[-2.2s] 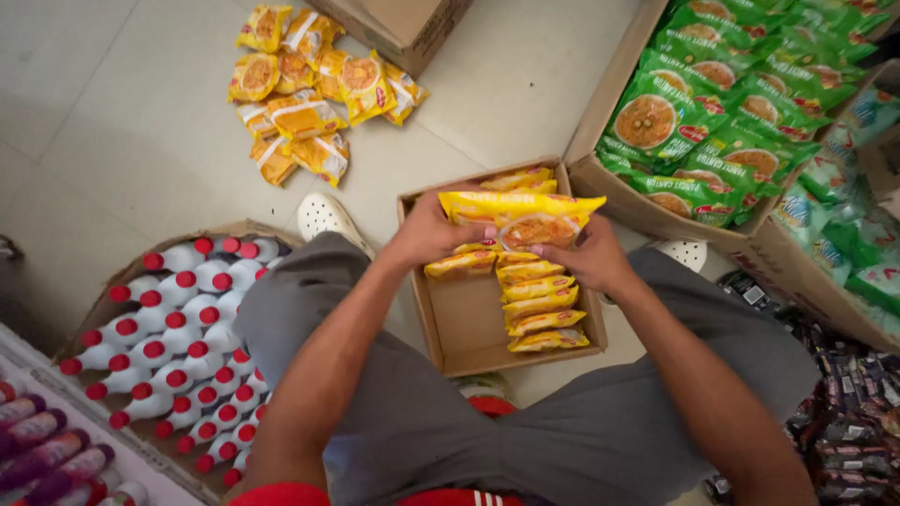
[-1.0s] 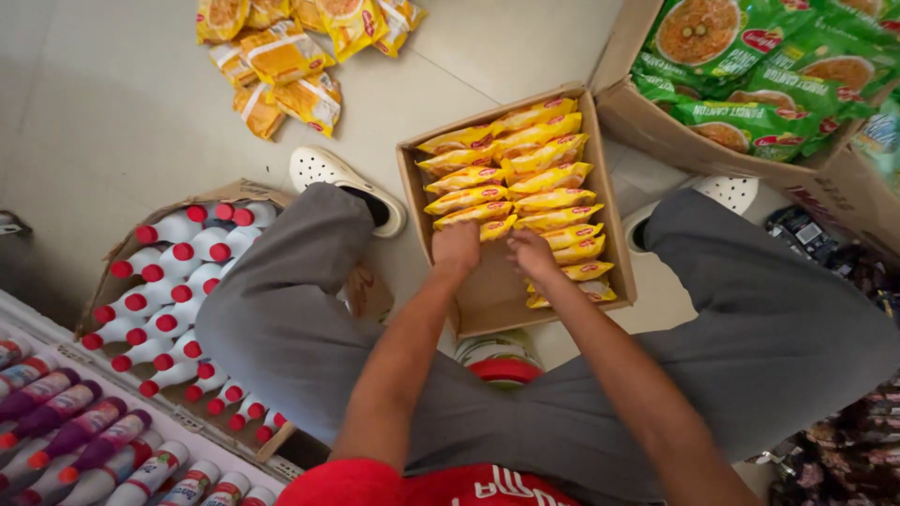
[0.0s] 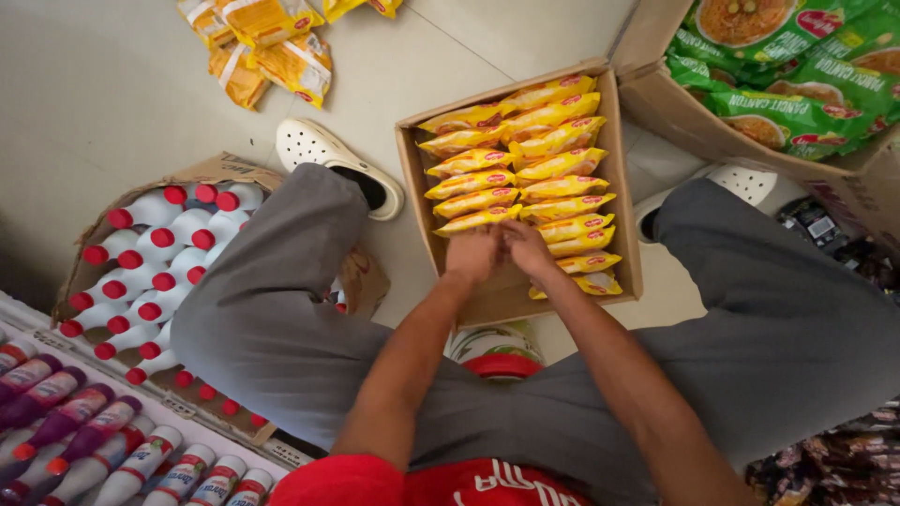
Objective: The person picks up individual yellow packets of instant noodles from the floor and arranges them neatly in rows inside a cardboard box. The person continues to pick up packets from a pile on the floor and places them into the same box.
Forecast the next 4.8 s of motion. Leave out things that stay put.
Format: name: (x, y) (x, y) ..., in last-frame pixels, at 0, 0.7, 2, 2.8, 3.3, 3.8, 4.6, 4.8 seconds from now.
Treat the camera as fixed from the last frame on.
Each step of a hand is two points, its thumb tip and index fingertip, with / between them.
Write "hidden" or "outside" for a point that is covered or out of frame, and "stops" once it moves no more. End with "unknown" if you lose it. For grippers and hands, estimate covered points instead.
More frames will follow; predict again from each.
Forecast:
yellow noodle packet: (478, 221) (481, 222) (479, 244) stops
yellow noodle packet: (298, 67) (298, 67) (298, 67) (298, 67) (298, 67) (298, 67) (298, 67) (280, 99)
left hand: (497, 256)/(492, 230) (506, 275)/(491, 229) (456, 163)/(446, 133) (459, 158)/(457, 127) (464, 155)/(461, 142) (464, 154)/(463, 143) (270, 114)/(237, 119) (269, 107)/(228, 100)
right hand: (505, 240)/(496, 221) (515, 244)/(514, 224) (504, 142)/(512, 115) (487, 161)/(492, 148) (476, 191)/(475, 172) (475, 192)/(475, 165) (335, 125)/(338, 100) (324, 124)/(335, 103)

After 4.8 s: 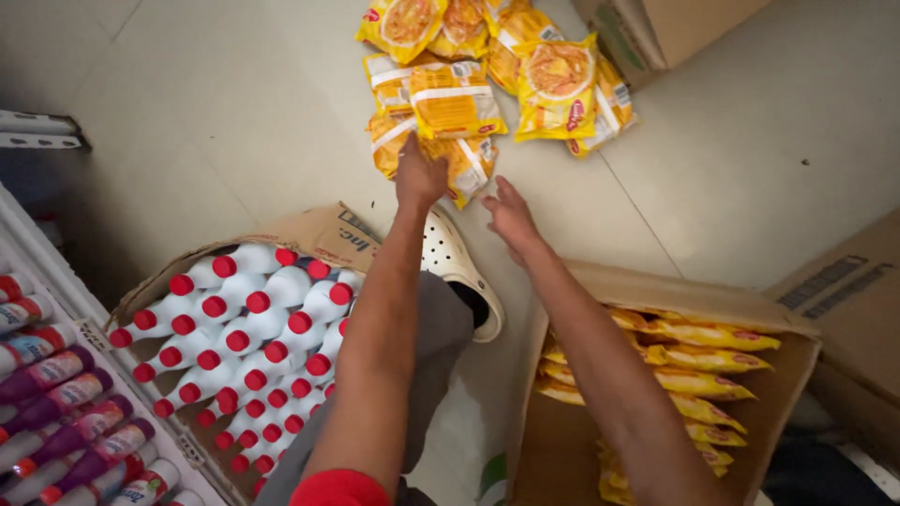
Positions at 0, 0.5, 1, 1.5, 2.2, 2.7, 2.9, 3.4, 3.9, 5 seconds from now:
yellow noodle packet: (464, 164) (478, 190) (622, 250) outside outside outside (736, 456) outside outside outside
left hand: (441, 158)/(406, 132) (463, 183)/(446, 174) (585, 318)/(612, 265) outside outside outside outside outside outside outside
right hand: (484, 197)/(498, 177) (496, 211)/(493, 204) (661, 290)/(590, 261) outside outside outside outside outside outside outside

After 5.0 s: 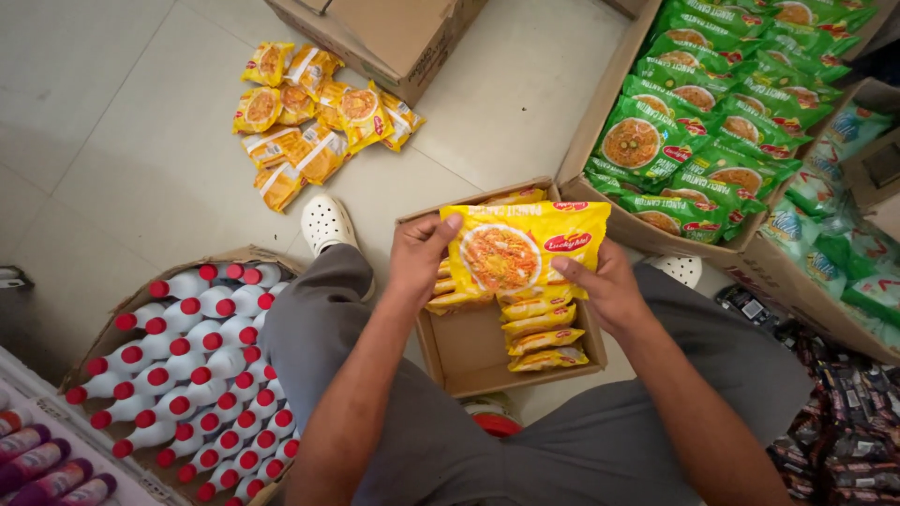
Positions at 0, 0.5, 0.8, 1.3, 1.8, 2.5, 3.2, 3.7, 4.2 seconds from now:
yellow noodle packet: (523, 250) (518, 263) (516, 264) (499, 255) (497, 274) (471, 298) stops
left hand: (459, 223)/(465, 234) (500, 271)/(500, 246) (495, 273)/(495, 249) (474, 261)/(476, 234) (473, 285)/(465, 219) (456, 305)/(454, 297) (455, 303)/(459, 290) (455, 300)/(457, 290) (450, 295)/(451, 285)
right hand: (558, 263)/(555, 238) (585, 243)/(568, 223) (604, 228)/(584, 224) (572, 251)/(559, 246) (528, 285)/(524, 261) (495, 309)/(492, 308) (472, 313)/(468, 306) (475, 309)/(474, 303) (473, 305)/(471, 302)

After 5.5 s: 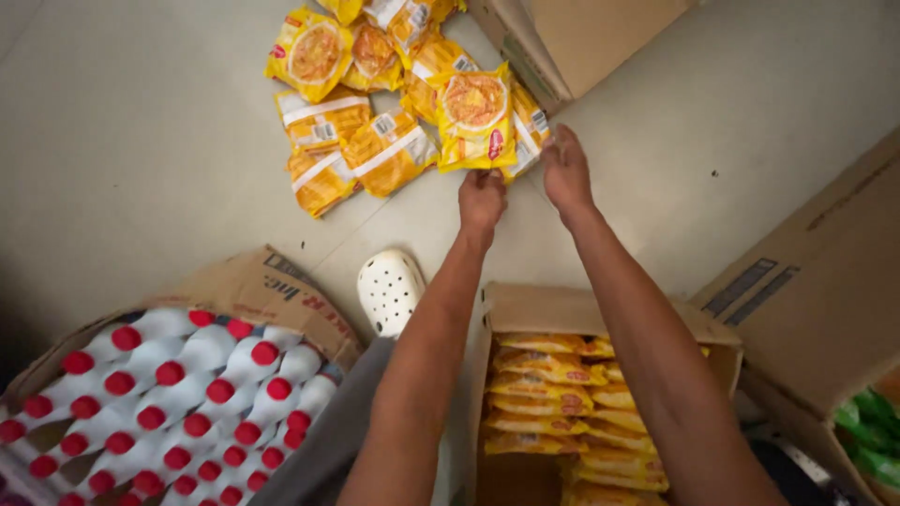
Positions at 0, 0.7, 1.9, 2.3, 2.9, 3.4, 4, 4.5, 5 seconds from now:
yellow noodle packet: (523, 134) (525, 201) outside outside outside outside outside outside outside
left hand: (503, 172)/(503, 169) (522, 205)/(517, 206) outside outside outside outside outside outside outside
right hand: (549, 142)/(560, 124) (541, 232)/(552, 211) outside outside outside outside outside outside outside

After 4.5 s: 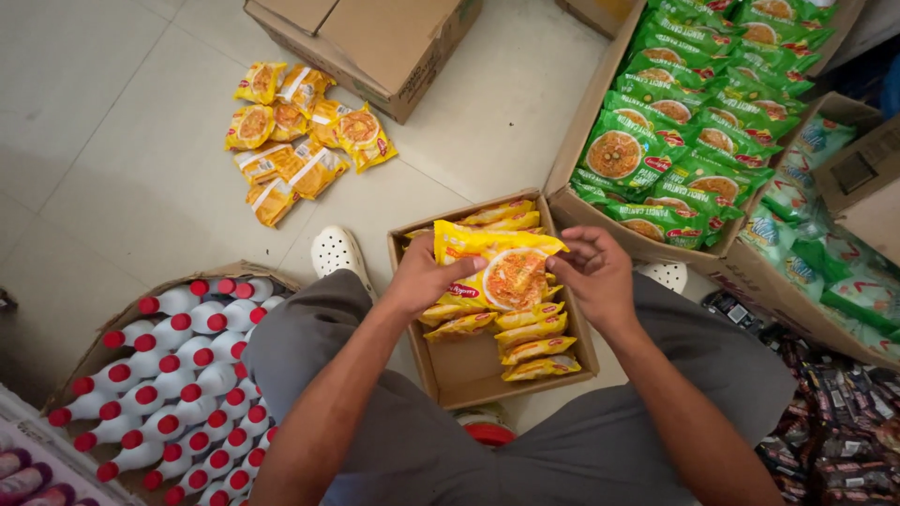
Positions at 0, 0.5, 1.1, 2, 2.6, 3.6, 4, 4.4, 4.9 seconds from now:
yellow noodle packet: (496, 268) (497, 274) (514, 254) (506, 274) (493, 254) (512, 274) (490, 311) (476, 354) (478, 344)
left hand: (480, 262)/(483, 250) (485, 269)/(485, 254) (482, 261)/(453, 203) (510, 284)/(508, 260) (471, 243)/(450, 200) (448, 269)/(447, 267) (481, 333)/(483, 280) (459, 368)/(456, 353) (457, 349)/(456, 345)
right hand: (553, 260)/(566, 236) (549, 266)/(564, 236) (567, 260)/(581, 248) (551, 260)/(541, 255) (529, 288)/(532, 259) (552, 295)/(553, 266) (508, 328)/(506, 299) (488, 363)/(482, 333) (494, 358)/(508, 343)

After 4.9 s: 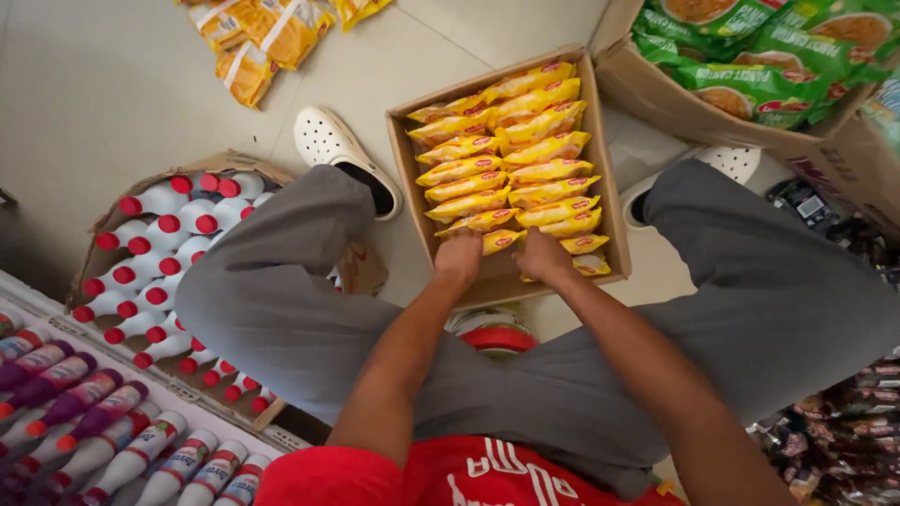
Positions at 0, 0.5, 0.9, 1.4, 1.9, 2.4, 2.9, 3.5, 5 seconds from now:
yellow noodle packet: (360, 8) (360, 8) (360, 8) (360, 8) (360, 8) (360, 8) (360, 8) outside (567, 141)
left hand: (473, 247)/(473, 241) (471, 249)/(471, 233) (473, 251)/(474, 233) (473, 246)/(476, 229) (470, 247)/(471, 229) (472, 219)/(470, 210) (346, 62)/(328, 64) outside (532, 155)/(527, 151)
right hand: (514, 257)/(532, 241) (514, 266)/(523, 250) (513, 245)/(518, 221) (511, 237)/(512, 229) (508, 240)/(512, 226) (506, 208)/(509, 201) (417, 74)/(423, 59) (379, 9)/(377, 24) (661, 159)/(631, 135)

